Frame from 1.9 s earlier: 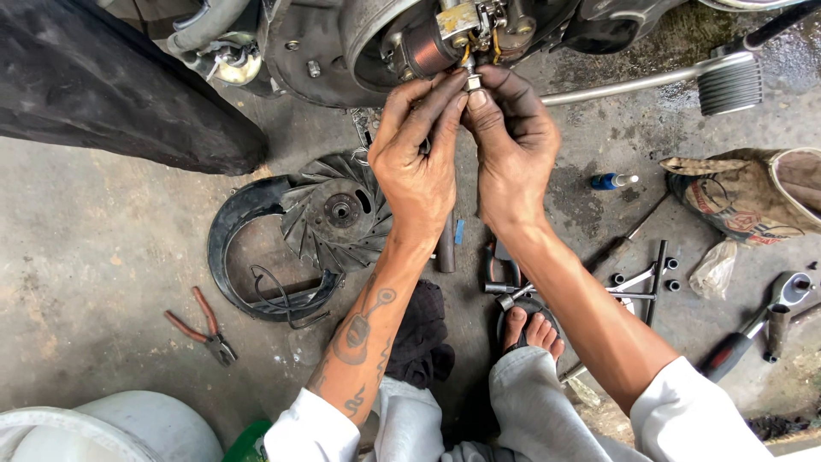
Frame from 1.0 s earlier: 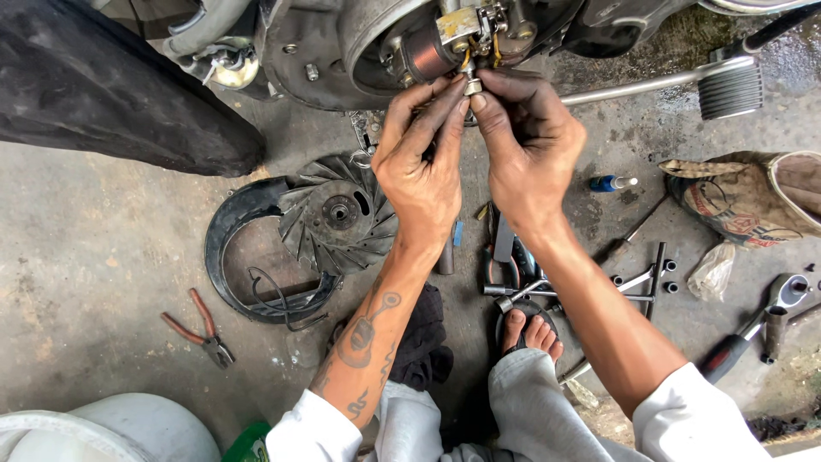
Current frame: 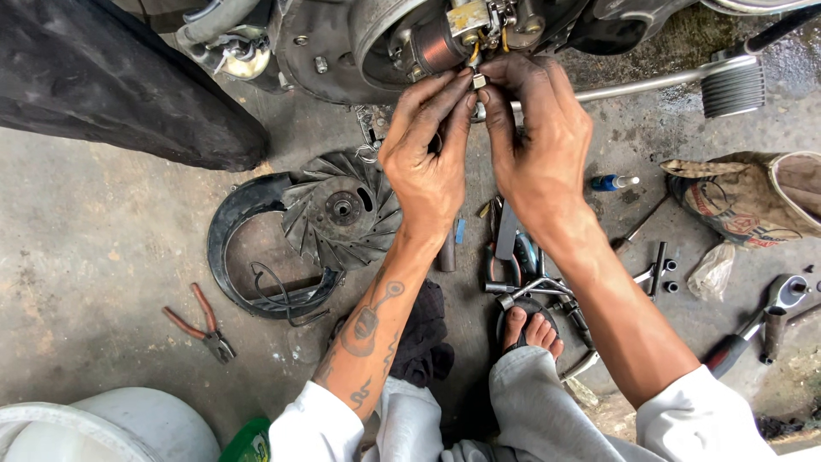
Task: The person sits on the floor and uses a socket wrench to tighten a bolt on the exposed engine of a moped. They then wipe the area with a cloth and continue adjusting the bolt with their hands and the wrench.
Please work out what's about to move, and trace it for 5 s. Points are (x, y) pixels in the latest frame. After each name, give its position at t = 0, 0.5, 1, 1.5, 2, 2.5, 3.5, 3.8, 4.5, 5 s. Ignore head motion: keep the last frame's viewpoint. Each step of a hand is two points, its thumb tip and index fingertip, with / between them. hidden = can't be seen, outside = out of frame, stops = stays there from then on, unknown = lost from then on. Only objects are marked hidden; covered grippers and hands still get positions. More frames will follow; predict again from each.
left hand: (467, 99)/(464, 78) (467, 99)/(465, 78) (467, 97)/(461, 78) (465, 98)/(466, 78) (458, 106)/(451, 81) (470, 112)/(467, 89) (471, 100)/(470, 80) (470, 104)/(463, 80) (451, 102)/(456, 76) (447, 104)/(456, 79)
right hand: (491, 87)/(491, 72) (488, 91)/(496, 71) (492, 84)/(488, 68) (491, 90)/(491, 79) (494, 102)/(496, 81) (509, 117)/(511, 90) (485, 94)/(493, 85) (487, 96)/(492, 76) (485, 72)/(472, 117) (472, 76)/(484, 97)

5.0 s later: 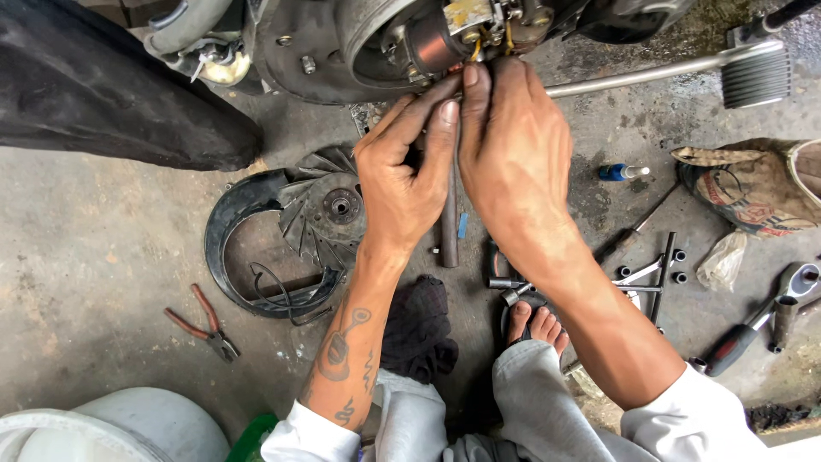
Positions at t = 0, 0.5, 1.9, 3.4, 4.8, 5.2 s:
three-way steel socket wrench: (535, 282) (535, 282) (575, 277) (492, 203) (510, 196) (499, 190)
left hand: (446, 108)/(456, 79) (445, 109)/(456, 85) (458, 240)/(457, 234) (456, 77)/(479, 78) (463, 69)/(478, 82) (470, 56)/(487, 68)
right hand: (474, 75)/(487, 96) (469, 85)/(489, 112) (557, 284)/(560, 260) (480, 156)/(499, 112) (503, 155)/(508, 109) (487, 148)/(495, 97)

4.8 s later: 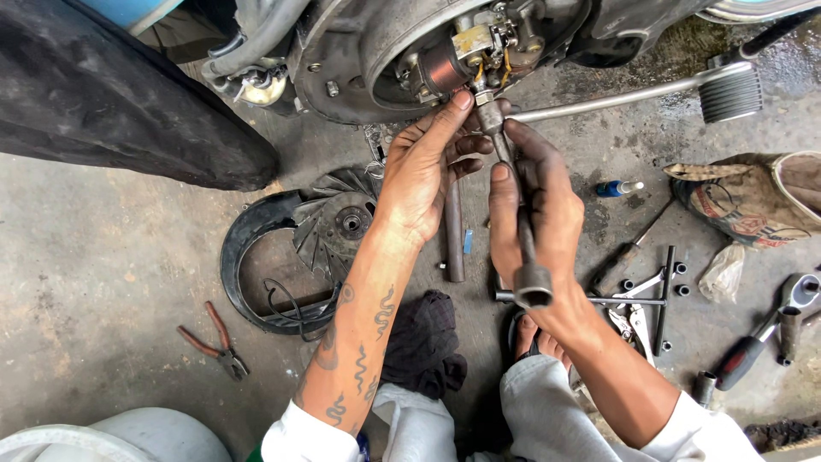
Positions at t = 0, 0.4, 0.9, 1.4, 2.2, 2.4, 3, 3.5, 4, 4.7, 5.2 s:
three-way steel socket wrench: (518, 199) (509, 194) (498, 183) (508, 178) (520, 206) (557, 211) (564, 219) (572, 222) (578, 225) (555, 219) (565, 217)
left hand: (473, 94)/(485, 106) (479, 83)/(493, 94) (466, 92)/(501, 91) (478, 95)/(506, 95) (477, 97)/(500, 102) (484, 93)/(515, 103) (474, 86)/(505, 90) (473, 95)/(500, 98) (469, 94)/(502, 102) (469, 91)/(498, 91) (467, 91)/(499, 88)
right hand: (509, 168)/(513, 128) (495, 162)/(501, 118) (490, 154)/(504, 124) (504, 151)/(508, 134) (514, 182)/(504, 153) (550, 180)/(549, 154) (555, 190)/(559, 157) (559, 190)/(563, 160) (562, 195)/(564, 164) (541, 191)/(543, 161) (551, 189)/(553, 158)

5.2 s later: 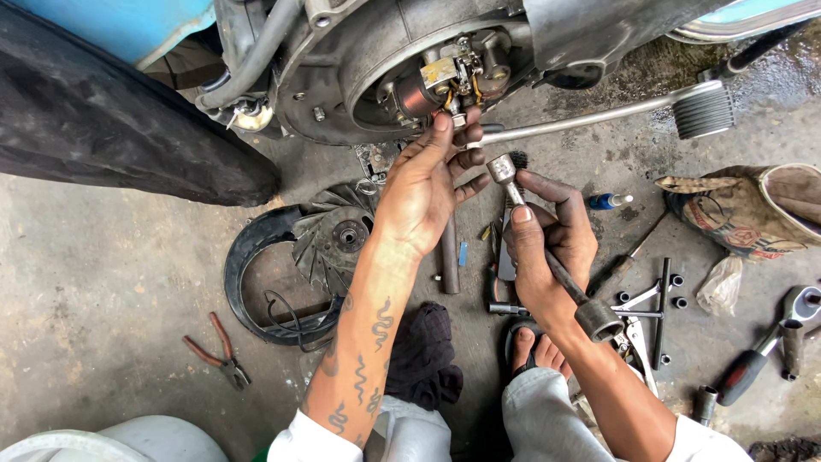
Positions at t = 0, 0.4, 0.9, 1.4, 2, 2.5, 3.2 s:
three-way steel socket wrench: (534, 239) (529, 242) (533, 240) (545, 238) (533, 255) (533, 263) (526, 265)
left hand: (444, 120)/(476, 116) (449, 117)/(476, 116) (457, 113)/(481, 119) (451, 118)/(483, 123) (429, 120)/(479, 117) (453, 128)/(466, 133) (403, 137)/(414, 136)
right hand: (526, 210)/(527, 181) (521, 209)/(522, 181) (528, 210)/(529, 181) (537, 212)/(539, 185) (525, 263)/(536, 243) (519, 278)/(536, 247) (468, 111)/(430, 130)

